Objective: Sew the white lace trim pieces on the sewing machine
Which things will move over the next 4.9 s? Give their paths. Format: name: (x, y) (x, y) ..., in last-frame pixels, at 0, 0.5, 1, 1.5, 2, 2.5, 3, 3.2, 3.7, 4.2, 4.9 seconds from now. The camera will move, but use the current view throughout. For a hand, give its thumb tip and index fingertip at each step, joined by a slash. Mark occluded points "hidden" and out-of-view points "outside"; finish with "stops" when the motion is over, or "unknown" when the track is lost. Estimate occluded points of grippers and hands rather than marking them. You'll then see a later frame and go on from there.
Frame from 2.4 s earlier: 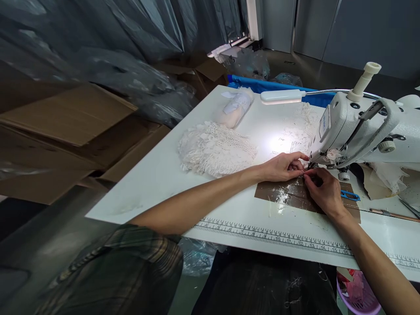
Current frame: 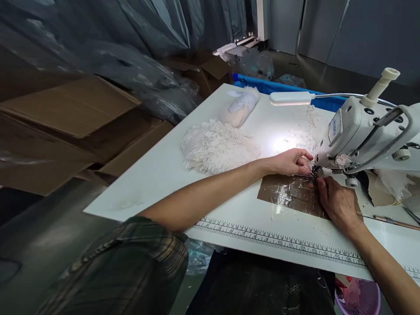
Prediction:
white lace trim piece: (306, 159) (306, 158) (307, 158) (307, 168) (308, 169) (307, 165) (308, 166) (309, 166) (309, 165) (308, 162) (306, 158)
blue thread snips: hidden hidden hidden (339, 188) (342, 191) (357, 200) stops
left hand: (311, 175)/(313, 163) (310, 173)/(313, 161) (310, 174)/(314, 160) (305, 185)/(312, 172) (302, 186)/(305, 184) (307, 176)/(302, 181) (307, 182)/(307, 183) (307, 181)/(307, 183) (307, 180)/(308, 183) (306, 184)/(307, 184) (303, 186)/(308, 178)
right hand: (318, 177)/(321, 186) (313, 172)/(316, 179) (310, 171)/(313, 175) (344, 189)/(339, 202) (339, 193)/(336, 186) (321, 188)/(310, 178) (325, 186)/(315, 177) (327, 185)/(317, 177) (324, 187)/(315, 180) (318, 193)/(307, 182) (318, 190)/(310, 179)

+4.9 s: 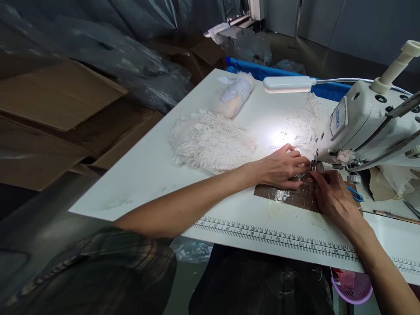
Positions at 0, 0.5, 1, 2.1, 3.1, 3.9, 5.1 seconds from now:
white lace trim piece: (305, 152) (306, 149) (305, 140) (304, 147) stops
white lace trim piece: hidden hidden hidden (218, 148) (271, 191) (286, 228) (296, 184)
left hand: (302, 181)/(307, 173) (302, 182)/(307, 169) (303, 165)/(311, 161) (229, 127)/(235, 120) (269, 170)/(267, 172) (297, 189)/(305, 181) (307, 185)/(306, 175)
right hand: (317, 185)/(309, 173) (331, 172)/(328, 174) (340, 189)/(337, 178) (338, 192)/(335, 179) (340, 189)/(336, 177) (302, 226)/(296, 224) (312, 187)/(310, 183)

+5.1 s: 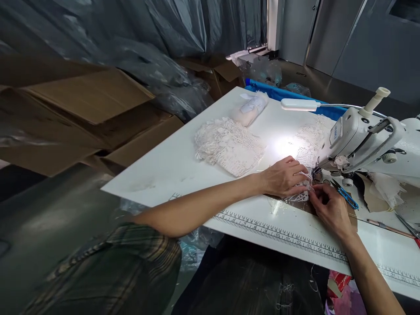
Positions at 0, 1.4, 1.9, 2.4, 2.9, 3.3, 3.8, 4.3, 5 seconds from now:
white lace trim piece: (297, 188) (299, 189) (300, 190) (300, 188) (300, 188) (300, 187) (301, 184) (303, 181) (303, 180)
left hand: (307, 189)/(306, 181) (304, 189)/(303, 193) (303, 189)/(304, 193) (304, 188)/(307, 185) (304, 188)/(305, 185) (304, 187)/(304, 185) (305, 182)/(308, 183) (305, 181)/(309, 182) (306, 179)/(308, 181)
right hand: (311, 191)/(309, 189) (315, 193)/(306, 183) (320, 197)/(306, 190) (317, 198)/(304, 192) (317, 200)/(304, 192) (315, 197)/(304, 190) (316, 197)/(305, 188) stops

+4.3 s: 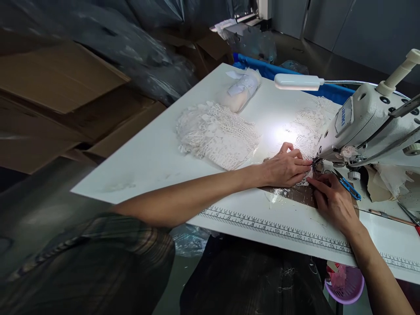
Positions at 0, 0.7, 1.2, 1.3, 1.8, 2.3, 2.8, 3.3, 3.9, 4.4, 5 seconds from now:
white lace trim piece: (303, 172) (303, 171) (303, 165) (303, 164) (306, 164) (308, 160) (308, 159) (308, 159) (309, 159) (309, 154) (307, 150)
blue thread snips: (348, 186) (348, 186) (348, 186) (348, 186) (337, 177) (347, 185) (357, 194) (353, 189) (349, 183) hidden hidden
left hand: (305, 172)/(309, 173) (306, 170)/(308, 172) (307, 168)/(311, 165) (308, 167)/(312, 165) (308, 164)/(306, 167) (308, 169)/(307, 172) (310, 168)/(307, 171) (308, 173)/(307, 172) (300, 171)/(305, 182) (314, 170)/(314, 159) (309, 165)/(312, 154)
right hand: (317, 187)/(305, 179) (318, 186)/(306, 178) (316, 185)/(307, 172) (316, 184)/(307, 171) (335, 177)/(330, 172) (330, 179)/(322, 174) (325, 180)/(316, 170) (332, 177)/(322, 169) (349, 182)/(345, 186) (319, 180)/(320, 182) (313, 168)/(320, 170)

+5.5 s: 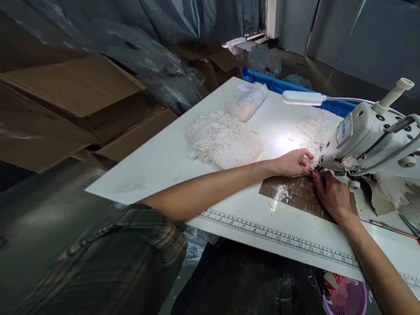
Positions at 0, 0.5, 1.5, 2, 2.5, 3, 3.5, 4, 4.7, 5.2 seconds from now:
white lace trim piece: (309, 159) (309, 159) (310, 167) (307, 177) (307, 172) (308, 170) (309, 167) (309, 165) (309, 161) (309, 157)
left hand: (309, 171)/(314, 161) (311, 173)/(314, 161) (311, 177)/(307, 179) (310, 176)/(310, 178) (311, 174)/(308, 178) (312, 176)/(305, 178) (310, 182)/(306, 182) (310, 183)/(305, 184) (305, 186)/(306, 182) (305, 187)/(309, 177)
right hand: (312, 172)/(317, 178) (312, 172)/(315, 177) (324, 183)/(321, 181) (328, 186)/(322, 181) (323, 190)/(314, 181) (321, 194)/(310, 185) (329, 184)/(321, 180) (321, 190)/(309, 183) (317, 190)/(309, 179) (336, 176)/(327, 184)

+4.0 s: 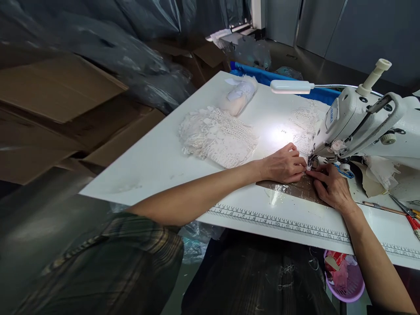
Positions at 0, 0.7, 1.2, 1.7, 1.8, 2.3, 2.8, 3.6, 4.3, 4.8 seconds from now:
white lace trim piece: (303, 155) (303, 151) (303, 147) (301, 143) (300, 140) (300, 142) (301, 146) stops
white lace trim piece: hidden hidden hidden hidden hidden hidden (229, 147) (284, 189) (292, 215) (286, 182)
left hand: (304, 172)/(300, 173) (300, 175)/(301, 171) (300, 175)/(304, 166) (303, 166)/(306, 154) (302, 160)/(306, 149) (292, 155)/(294, 149) (231, 151)/(227, 156) (288, 175)/(285, 172) (301, 186)/(305, 180) (281, 164)/(284, 163)
right hand: (315, 178)/(304, 172) (312, 178)/(304, 168) (328, 163)/(321, 171) (333, 174)/(330, 168) (332, 177)/(328, 172) (331, 182)/(330, 173) (329, 184)/(329, 172) (332, 179)/(330, 172) (302, 218)/(286, 198) (321, 173)/(316, 168)

